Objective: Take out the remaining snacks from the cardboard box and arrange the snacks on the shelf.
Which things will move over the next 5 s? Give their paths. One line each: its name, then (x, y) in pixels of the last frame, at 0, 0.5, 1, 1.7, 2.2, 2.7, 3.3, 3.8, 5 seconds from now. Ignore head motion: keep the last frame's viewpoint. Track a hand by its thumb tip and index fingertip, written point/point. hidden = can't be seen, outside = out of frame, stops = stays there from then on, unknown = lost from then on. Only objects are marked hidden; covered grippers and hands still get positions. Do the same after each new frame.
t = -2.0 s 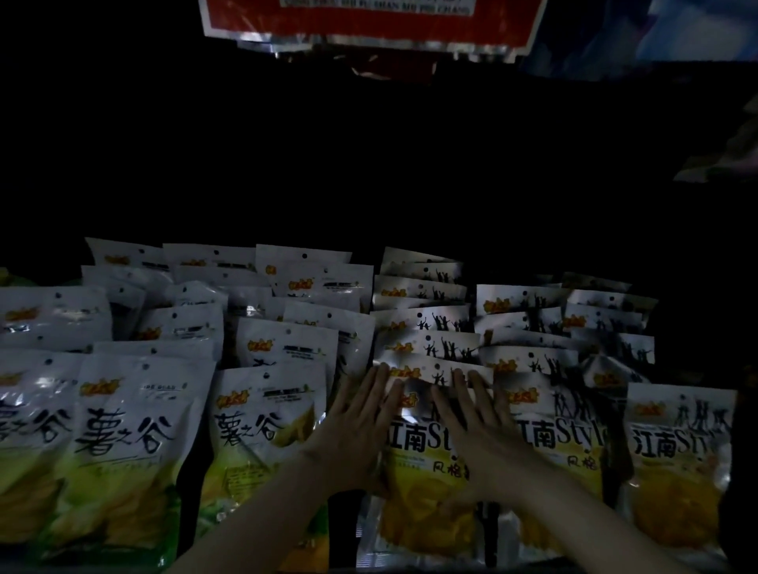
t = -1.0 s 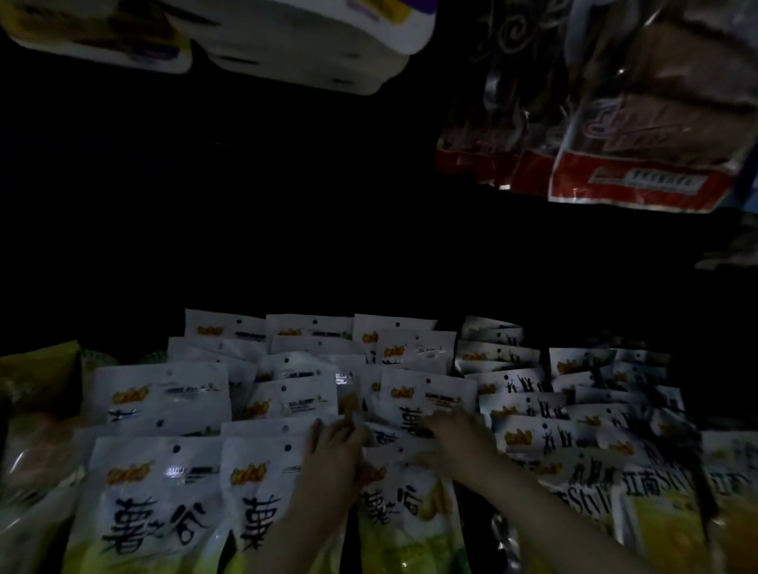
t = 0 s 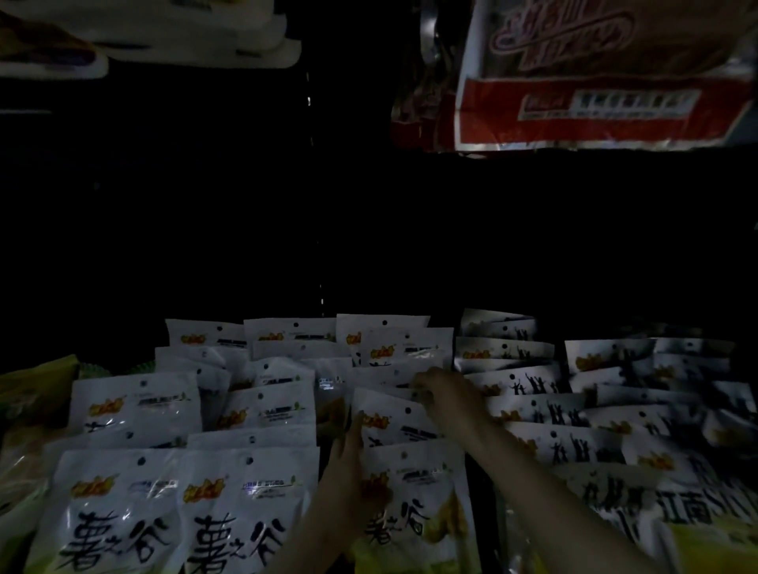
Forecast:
white and yellow-green snack pouch with orange bottom: (415, 509) (407, 486) (411, 478) (415, 472) (394, 479) (385, 522) (387, 545) stops
white and yellow-green snack pouch: (394, 420) (388, 419) (391, 417) (403, 413) (381, 411) (376, 416) (355, 431) (359, 433) (388, 452)
white and yellow-green snack pouch: (385, 379) (369, 384) (369, 384) (369, 384) (369, 384) (369, 384) (369, 384) (364, 386) (370, 408)
white and yellow-green snack pouch: (405, 348) (407, 346) (397, 349) (391, 365) (372, 349) (388, 348) stops
left hand: (391, 482)/(358, 402) (384, 458)/(345, 385) (388, 453)/(349, 399) (384, 451)/(361, 381) (363, 456)/(346, 392) (361, 474)/(367, 406) (335, 454)/(347, 415) (332, 447)/(345, 417) (360, 476)/(354, 416)
right hand: (424, 385)/(406, 379) (400, 367)/(391, 359) (410, 385)/(411, 371) (395, 363)/(388, 360) (397, 344)/(379, 301) (403, 415)/(402, 386) (389, 419)/(378, 413) (386, 393)/(374, 378) (409, 381)/(402, 364)

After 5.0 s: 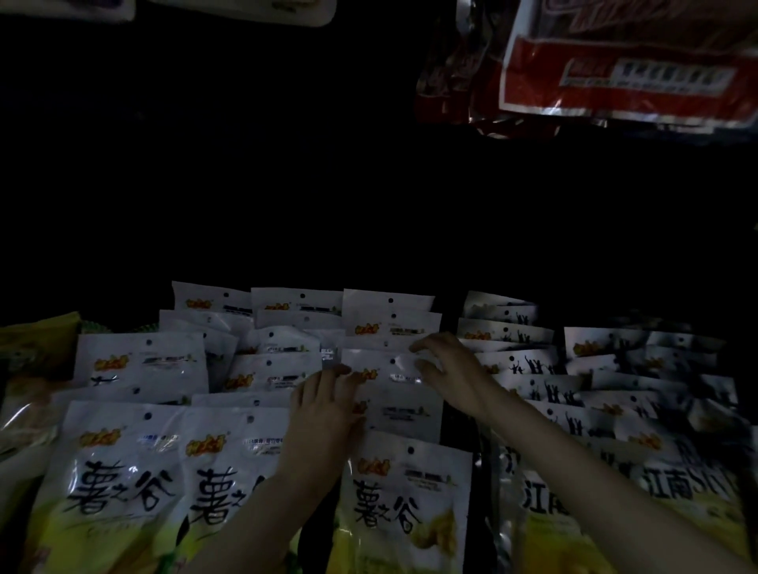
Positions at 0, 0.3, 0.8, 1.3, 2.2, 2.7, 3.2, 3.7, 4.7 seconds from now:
white and yellow-green snack pouch with orange bottom: (403, 509) (403, 509) outside (402, 506) (385, 537) (383, 520) (381, 536) (386, 489) (398, 488)
white and yellow-green snack pouch: (397, 414) (382, 486) (381, 520) (373, 432) (373, 432) (373, 432) (373, 432) (370, 392) (382, 388)
white and yellow-green snack pouch: (385, 368) (396, 398) (396, 398) (396, 398) (396, 398) (396, 398) (396, 398) (392, 358) (379, 353)
left hand: (360, 444)/(358, 385) (370, 530)/(374, 495) outside/(351, 556) (386, 516)/(369, 413) outside/(393, 484) (366, 571)/(383, 468) outside/(348, 476) (373, 512)/(374, 434) (379, 478)/(391, 443)
right hand: (414, 355)/(407, 339) (411, 469)/(404, 450) outside (424, 376)/(419, 367) outside/(402, 484) outside/(395, 469) outside/(390, 477) (406, 396)/(409, 363) (433, 385)/(428, 367)

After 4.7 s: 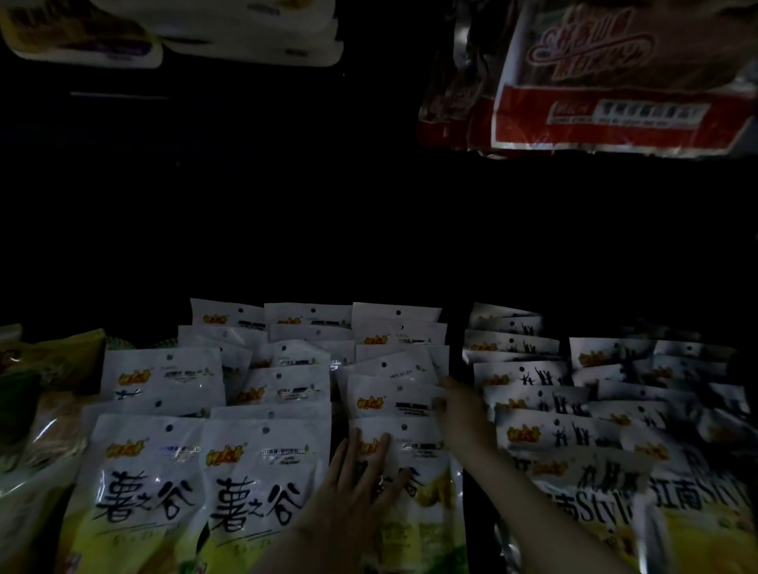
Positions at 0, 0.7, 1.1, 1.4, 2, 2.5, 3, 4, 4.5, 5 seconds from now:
white and yellow-green snack pouch with orange bottom: (409, 497) (407, 501) (408, 495) (404, 500) (408, 520) (406, 522) (393, 491) stops
white and yellow-green snack pouch: (388, 366) (395, 370) (416, 362) (395, 367) stops
white and yellow-green snack pouch: (163, 374) (163, 374) (163, 374) (163, 374) (163, 374) (163, 374) (163, 374) (155, 375) (155, 375) (145, 376)
left hand: (390, 487)/(401, 453) (375, 530)/(401, 446) (391, 488)/(394, 438) (375, 544)/(401, 437) (378, 537)/(414, 444) (378, 549)/(412, 438) (369, 487)/(364, 419) (220, 468)/(240, 367) (210, 468)/(235, 393) (215, 405)/(228, 420)
right hand: (441, 395)/(436, 378) (427, 386)/(416, 389) (459, 382)/(446, 375) (438, 380)/(429, 381) (437, 393)/(434, 391) (411, 386)/(408, 361) (422, 398)/(415, 364) (307, 367)/(305, 331) (317, 348)/(330, 340) (313, 353)/(315, 322)

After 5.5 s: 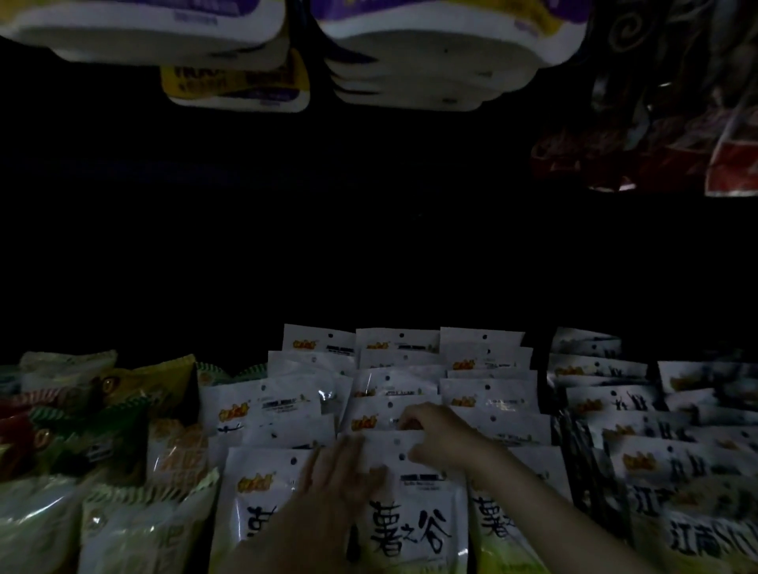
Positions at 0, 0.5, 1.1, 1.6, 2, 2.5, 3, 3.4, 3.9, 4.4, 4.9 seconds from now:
white and yellow-green snack pouch with green bottom: (405, 509) (404, 504) (408, 506) (410, 562) (411, 549) (411, 556) (415, 573) (410, 555) (410, 573) (405, 522) (413, 511)
white and yellow-green snack pouch: (385, 414) (397, 412) (397, 412) (397, 412) (394, 414) (400, 432) (415, 434) stops
left hand: (376, 499)/(373, 451) (371, 499)/(369, 471) (378, 519)/(376, 430) outside/(371, 472) outside/(420, 533) outside/(419, 556) outside/(384, 528) outside/(386, 491) outside/(411, 511) (396, 507)/(372, 437) (383, 419)/(364, 413)
right hand: (405, 447)/(397, 425) (444, 408)/(418, 382) (425, 392)/(418, 369) (411, 458)/(409, 426) (421, 437)/(409, 424) (425, 409)/(423, 425) outside/(433, 505) outside/(418, 459) outside/(415, 502) (400, 494)/(413, 417) (421, 394)/(412, 379)

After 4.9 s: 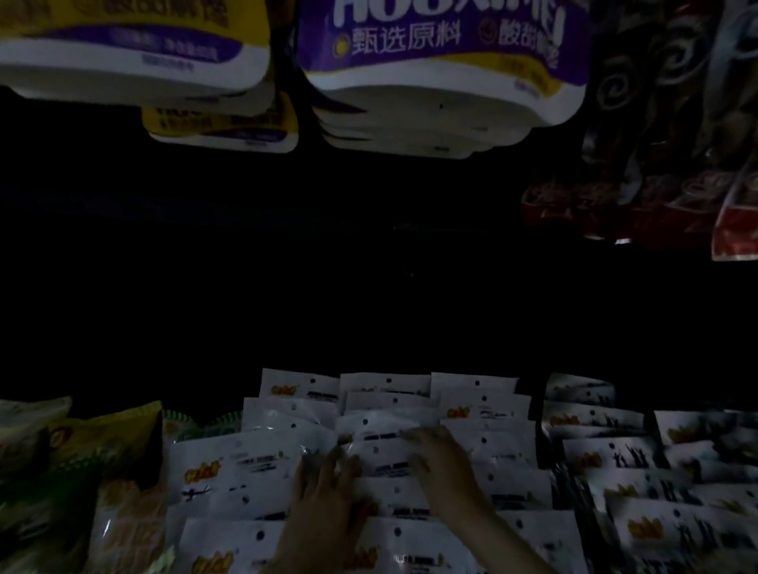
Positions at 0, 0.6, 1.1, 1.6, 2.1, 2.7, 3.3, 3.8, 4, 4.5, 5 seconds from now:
white and yellow-green snack pouch: (231, 464) (231, 464) (231, 464) (231, 464) (258, 460) (280, 459) (282, 465) (287, 436) (292, 438) (281, 446) (284, 439)
left hand: (368, 480)/(347, 471) (363, 469)/(341, 466) (395, 465)/(371, 438) (364, 480)/(354, 477) (262, 485)/(207, 432) (253, 493)/(234, 426) (244, 512)/(240, 447) (245, 472)/(250, 419) (252, 469)/(253, 419) (233, 509)/(250, 467) (206, 498)/(215, 489)
right hand: (410, 449)/(400, 431) (397, 417)/(398, 428) (417, 434)/(421, 433) (418, 437)/(412, 421) (316, 467)/(321, 422) (325, 463)/(313, 447) (326, 461)/(301, 424) (322, 424)/(310, 415) (321, 424)/(312, 414) (300, 477)/(301, 440) (308, 484)/(314, 465)

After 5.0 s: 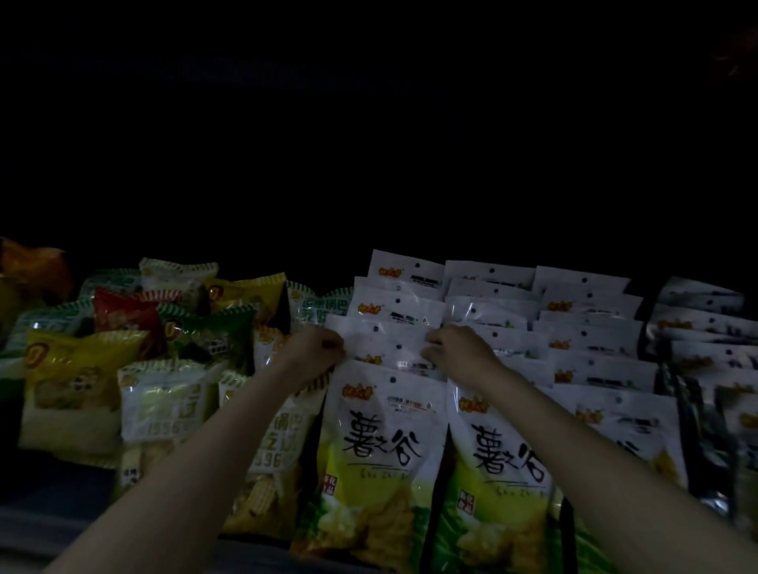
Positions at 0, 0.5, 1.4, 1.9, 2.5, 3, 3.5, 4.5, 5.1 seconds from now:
white and yellow-green snack pouch with green bottom: (501, 471) (501, 471) (501, 471) (501, 471) (498, 477) (503, 442) stops
left hand: (339, 345)/(342, 342) (334, 341)/(337, 338) (341, 344)/(339, 348) (362, 424)/(369, 344) (425, 469)/(449, 390) (375, 377)/(349, 294) (245, 370)/(247, 320) (217, 353)/(249, 302) unknown
right hand: (420, 346)/(422, 335) (413, 331)/(417, 314) (432, 329)/(428, 330) (421, 398)/(414, 346) (495, 554)/(487, 423) (385, 384)/(380, 322) (237, 439)/(249, 345) (277, 374)/(290, 318) (235, 433)/(257, 361)

